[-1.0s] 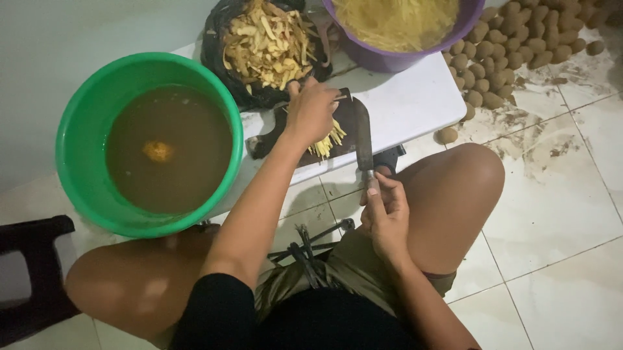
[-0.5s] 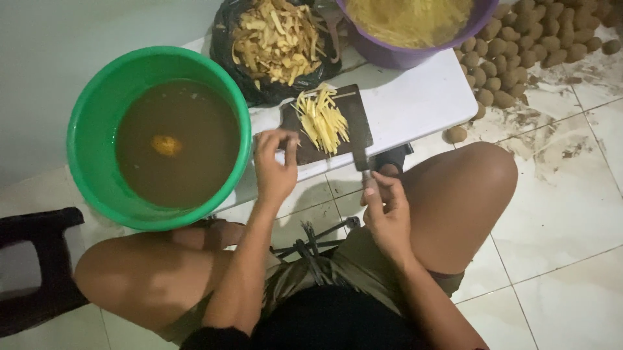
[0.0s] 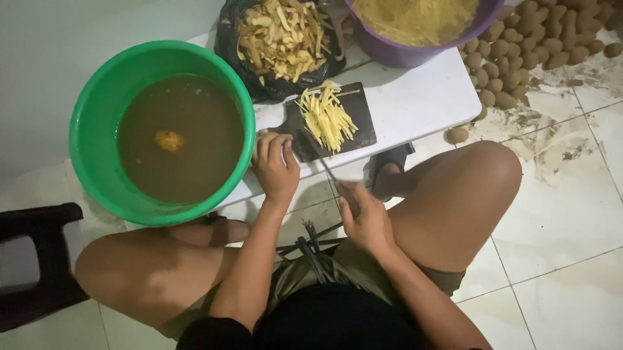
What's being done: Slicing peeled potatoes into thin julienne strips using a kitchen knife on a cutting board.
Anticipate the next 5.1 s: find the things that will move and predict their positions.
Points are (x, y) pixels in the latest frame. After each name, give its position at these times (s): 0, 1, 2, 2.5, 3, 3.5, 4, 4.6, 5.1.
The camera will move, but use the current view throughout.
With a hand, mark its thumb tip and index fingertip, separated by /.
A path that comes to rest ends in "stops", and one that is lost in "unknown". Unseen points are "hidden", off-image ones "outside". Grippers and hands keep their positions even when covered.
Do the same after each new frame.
left hand: (287, 139)/(292, 139) (302, 147)/(303, 144) (302, 148)/(301, 139) (300, 145)/(301, 140) (301, 151)/(299, 143) (300, 148)/(300, 141) (301, 150)/(300, 146) stops

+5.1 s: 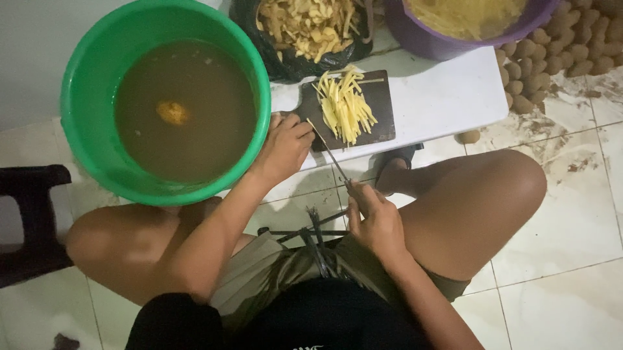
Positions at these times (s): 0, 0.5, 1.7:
kitchen knife: (335, 162) (337, 163) (355, 162)
left hand: (311, 142)/(313, 138) (310, 141)/(311, 139) (323, 149)/(334, 124)
right hand: (353, 201)/(352, 190) (353, 198)/(353, 184) (367, 199)/(362, 185)

